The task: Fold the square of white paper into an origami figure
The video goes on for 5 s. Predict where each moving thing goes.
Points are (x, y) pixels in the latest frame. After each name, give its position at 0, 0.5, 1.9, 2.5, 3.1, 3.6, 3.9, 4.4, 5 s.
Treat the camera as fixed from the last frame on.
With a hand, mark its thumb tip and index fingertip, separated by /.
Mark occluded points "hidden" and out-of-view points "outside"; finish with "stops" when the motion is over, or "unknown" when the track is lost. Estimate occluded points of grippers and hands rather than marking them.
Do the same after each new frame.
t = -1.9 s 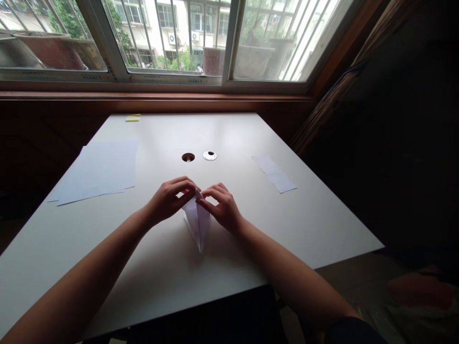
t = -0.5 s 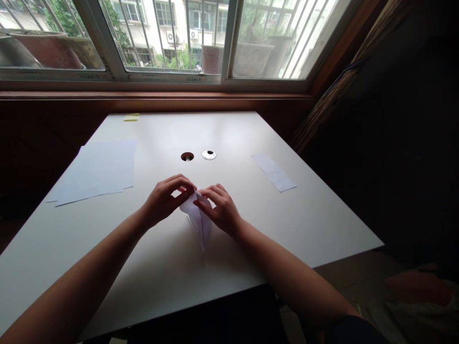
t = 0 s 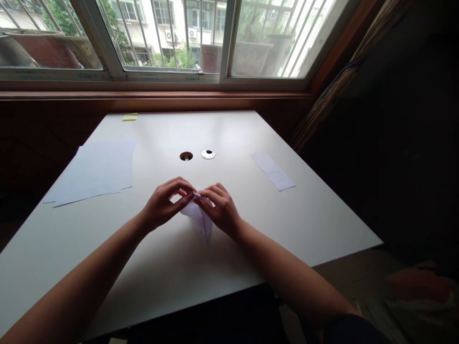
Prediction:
left hand: (193, 198)/(196, 194) (195, 198)/(195, 195) (186, 204)/(192, 200) (194, 202)/(195, 197) (193, 204)/(195, 202) (194, 210)/(195, 210) (194, 212)/(193, 211) (194, 211)/(193, 212) (194, 205)/(196, 205)
right hand: (197, 201)/(195, 198) (196, 203)/(194, 198) (203, 194)/(202, 193) (200, 197)/(200, 195) (200, 197)/(200, 196) (201, 198)/(201, 197) (206, 205)/(204, 204) (210, 209)/(206, 204) (210, 208)/(209, 210)

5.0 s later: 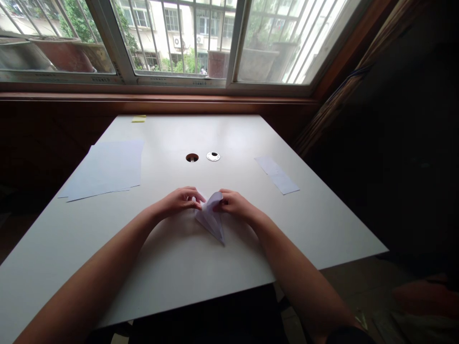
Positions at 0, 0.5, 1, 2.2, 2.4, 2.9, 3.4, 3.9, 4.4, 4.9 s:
folded white origami paper: (210, 216) (211, 214) (211, 210) (210, 202) (211, 203) (215, 202) (210, 207) (208, 216) (209, 218) (211, 204)
left hand: (202, 205)/(203, 205) (205, 207)/(204, 207) (205, 204)/(205, 203) (205, 201)/(207, 193) (206, 203)/(209, 193) (209, 202)/(210, 192) (205, 199)/(206, 192) (205, 197)/(210, 194) (207, 198)/(210, 196) (204, 198)/(205, 187)
right hand: (216, 209)/(215, 210) (215, 202)/(213, 205) (216, 200)/(214, 201) (216, 197)/(213, 188) (219, 196)/(214, 186) (216, 191)/(215, 193) (215, 192)/(208, 198) (210, 197)/(208, 204) (211, 195)/(211, 203) (213, 198)/(213, 186)

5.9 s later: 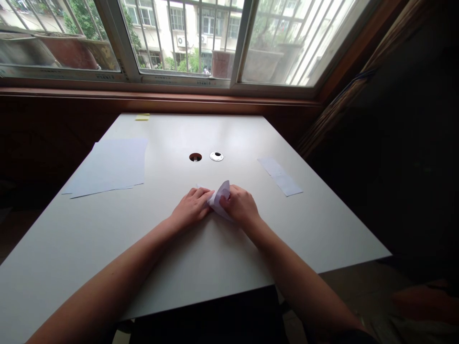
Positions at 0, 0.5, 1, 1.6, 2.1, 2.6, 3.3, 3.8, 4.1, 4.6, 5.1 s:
folded white origami paper: (220, 201) (220, 200) (223, 203) (218, 212) (216, 204) (216, 203) (217, 201) (217, 198) (217, 192) stops
left hand: (212, 206)/(216, 196) (212, 207)/(214, 196) (210, 207)/(216, 194) (205, 228)/(216, 199) (199, 218)/(215, 209) (202, 213)/(216, 207) (207, 223)/(213, 216) (208, 219)/(218, 217) (217, 228)/(224, 205) (213, 234)/(221, 217) (212, 235)/(220, 217)
right hand: (225, 196)/(226, 196) (225, 194)/(228, 195) (232, 192)/(225, 189) (237, 221)/(223, 213) (231, 233)/(223, 211) (235, 212)/(221, 209) (225, 208)/(221, 199) (225, 202)/(225, 197) (228, 201)/(229, 201) (231, 193)/(233, 194) (223, 203)/(230, 197)

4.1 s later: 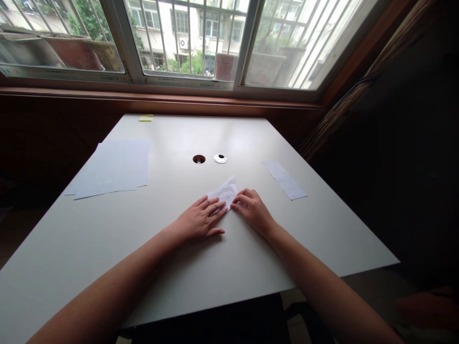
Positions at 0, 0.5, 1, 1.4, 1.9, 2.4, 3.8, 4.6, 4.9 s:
folded white origami paper: (223, 196) (223, 197) (222, 197) (221, 196) (214, 215) (213, 218) (211, 212) stops
left hand: (223, 233)/(230, 210) (220, 239)/(227, 221) (218, 240)/(227, 222) (217, 238)/(228, 222) (200, 216)/(209, 213) (208, 224)/(208, 224) (199, 217)/(210, 212) (203, 215)/(208, 211) (202, 215)/(207, 211)
right hand: (233, 205)/(234, 205) (237, 197)/(239, 198) (228, 207)/(236, 201) (230, 195)/(233, 196) (219, 208)/(219, 207) (215, 216)/(216, 212) (225, 239)/(212, 211) (222, 229)/(213, 210) (221, 226)/(213, 208)

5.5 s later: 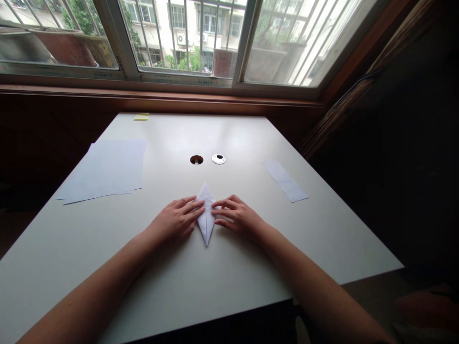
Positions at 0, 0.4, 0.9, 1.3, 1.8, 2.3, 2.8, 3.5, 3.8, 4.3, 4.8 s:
folded white origami paper: (206, 215) (208, 207) (211, 204) (211, 206) (211, 205) (209, 207) (208, 208) stops
left hand: (195, 221)/(206, 210) (201, 223)/(208, 205) (199, 226)/(209, 216) (201, 226)/(209, 215) (201, 230)/(212, 219) (202, 230)/(211, 219) (207, 232)/(215, 221) (209, 229)/(213, 210) (209, 229)/(213, 210) (209, 230)/(213, 210) (205, 227)/(212, 208)
right hand: (217, 224)/(211, 214) (211, 230)/(203, 221) (218, 229)/(208, 222) (224, 242)/(213, 236) (225, 242)/(214, 232) (218, 220)/(210, 208) (221, 218)/(216, 204) (224, 220)/(219, 214) (229, 226)/(222, 221) (237, 239)/(229, 233) (230, 238)/(220, 230)

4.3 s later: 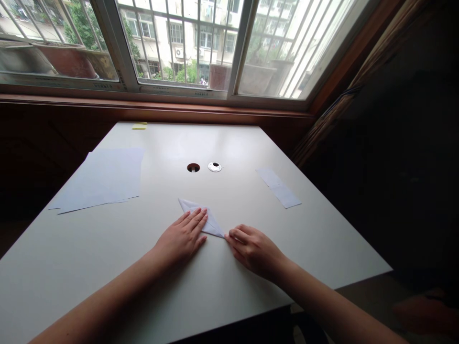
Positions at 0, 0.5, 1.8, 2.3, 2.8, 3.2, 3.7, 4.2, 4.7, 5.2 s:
folded white origami paper: (204, 219) (204, 218) (196, 215) (195, 216) (198, 219) (199, 219) (199, 218) (203, 221) (197, 211) (198, 209)
left hand: (205, 237)/(209, 217) (201, 234)/(208, 216) (186, 219)/(199, 205) (188, 221)/(200, 210) (192, 225)/(202, 210) (189, 225)/(207, 219) (196, 236)/(209, 221) (195, 231)/(206, 224) (186, 217)/(197, 212) (190, 219)/(195, 203)
right hand: (233, 246)/(225, 240) (226, 245)/(216, 237) (200, 234)/(190, 228) (201, 236)/(191, 227) (214, 244)/(208, 239) (224, 250)/(214, 243) (225, 255)/(212, 246) (220, 235)/(208, 225) (208, 228)/(203, 213) (211, 221)/(207, 209)

